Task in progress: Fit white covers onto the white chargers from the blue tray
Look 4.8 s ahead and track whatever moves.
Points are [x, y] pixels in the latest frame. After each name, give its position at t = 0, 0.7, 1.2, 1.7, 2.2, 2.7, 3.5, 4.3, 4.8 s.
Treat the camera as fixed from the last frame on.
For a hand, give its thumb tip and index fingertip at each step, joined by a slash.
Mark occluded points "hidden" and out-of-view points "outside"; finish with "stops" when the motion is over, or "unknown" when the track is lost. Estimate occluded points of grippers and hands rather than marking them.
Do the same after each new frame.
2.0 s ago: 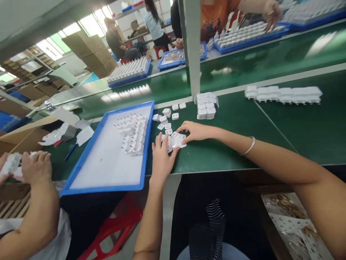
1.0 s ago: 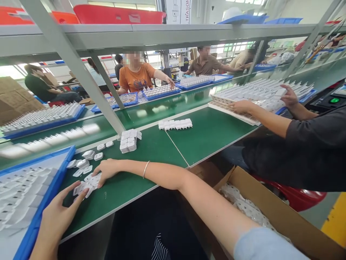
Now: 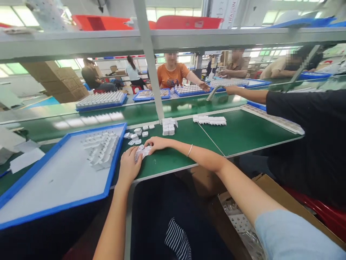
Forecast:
bunch of white charger covers: [144, 151] [150, 151] [149, 152] [149, 150] [158, 131] [173, 123] [168, 126] [167, 126] [165, 125]
left hand: [142, 153]/[141, 147] [148, 157]/[145, 150] [149, 157]/[146, 151] [146, 156]/[144, 151] [158, 131]/[161, 131] [172, 125]/[171, 127] [167, 125]/[169, 126] [166, 125]/[167, 126] [163, 121]/[163, 123]
right hand: [151, 154]/[145, 148] [154, 146]/[151, 143] [152, 156]/[151, 150] [151, 153]/[150, 148] [156, 130]/[158, 130] [171, 125]/[174, 124] [177, 122]/[174, 123] [175, 126]/[170, 124] [170, 143]/[172, 143]

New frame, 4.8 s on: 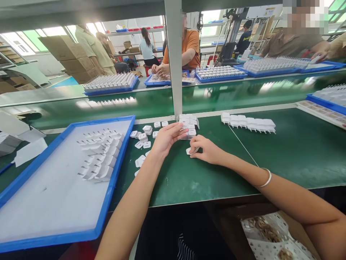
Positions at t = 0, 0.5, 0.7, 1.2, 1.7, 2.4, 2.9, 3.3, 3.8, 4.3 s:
bunch of white charger covers: [185, 130] [193, 132] [195, 129] [196, 129] [198, 140] [200, 133] [198, 135] [197, 134] [198, 132] [193, 129]
left hand: [184, 124]/[183, 125] [189, 127]/[187, 128] [189, 127]/[189, 128] [192, 129]/[191, 130] [200, 141]/[197, 145] [205, 141]/[202, 128] [201, 135]/[200, 129] [196, 137]/[198, 130] [201, 138]/[198, 125] [191, 126]/[193, 124]
right hand: [190, 154]/[192, 155] [198, 133]/[197, 131] [200, 129]/[199, 127] [201, 129]/[201, 127] [197, 140]/[193, 140] [199, 129]/[200, 135] [199, 128]/[196, 136] [199, 135]/[198, 133] [198, 133]/[203, 135] [197, 134]/[201, 133]

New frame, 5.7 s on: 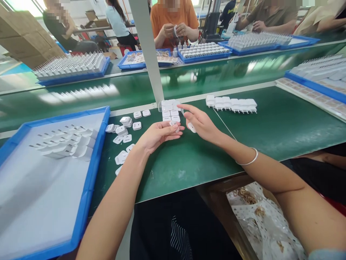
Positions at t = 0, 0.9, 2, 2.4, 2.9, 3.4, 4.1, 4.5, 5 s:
bunch of white charger covers: [176, 126] [183, 130] [180, 127] [180, 131] [179, 128] [179, 130] [177, 130] [179, 135] [179, 136]
left hand: [182, 128]/[182, 128] [191, 132]/[191, 130] [181, 132]/[182, 128] [183, 134]/[184, 131] [184, 134]/[185, 130] [181, 134]/[186, 131] [182, 134]/[184, 134] [183, 133]/[187, 135] [181, 144]/[186, 134]
right hand: [181, 117]/[175, 109] [183, 121]/[179, 106] [185, 121]/[182, 117] [180, 125]/[178, 125] [182, 127]/[183, 124] [182, 128]/[181, 124] [180, 131]/[172, 125] [181, 134]/[180, 134] [181, 135]/[180, 136]

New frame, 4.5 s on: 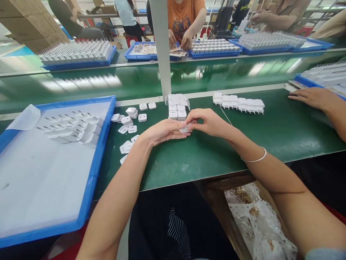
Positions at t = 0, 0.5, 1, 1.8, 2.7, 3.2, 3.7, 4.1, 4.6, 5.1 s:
bunch of white charger covers: [185, 129] [185, 129] [185, 128] [184, 121] [176, 121] [141, 110] [145, 110] stops
left hand: [190, 126]/[193, 129] [187, 137]/[192, 128] [186, 132]/[185, 130] [186, 121]/[185, 122] [179, 112]/[185, 120] [198, 173]/[197, 175] [201, 171]/[199, 173] stops
right hand: [187, 127]/[185, 128] [187, 129]/[186, 129] [184, 129]/[185, 127] [185, 126]/[177, 117] [184, 121]/[185, 122] [150, 112]/[152, 111] [154, 108]/[153, 108] [153, 110]/[149, 106] stops

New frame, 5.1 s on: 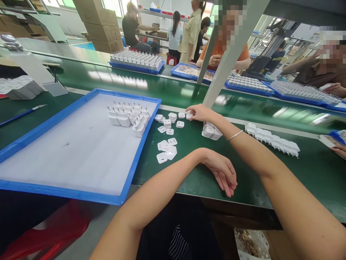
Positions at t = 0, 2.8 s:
bunch of white charger covers: [189, 115] [196, 117]

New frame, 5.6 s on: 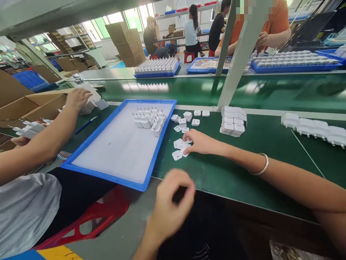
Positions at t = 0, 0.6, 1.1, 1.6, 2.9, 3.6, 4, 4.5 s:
bunch of white charger covers: [183, 147] [189, 153] [191, 153] [192, 152] [221, 153] [218, 148] [217, 146] [217, 149]
right hand: [185, 154]/[184, 143] [192, 155]/[192, 149] [194, 155]/[191, 152] [195, 153]/[192, 151] [221, 160]/[219, 149] [218, 154]/[211, 141] [217, 148]/[212, 139] [215, 144]/[215, 145]

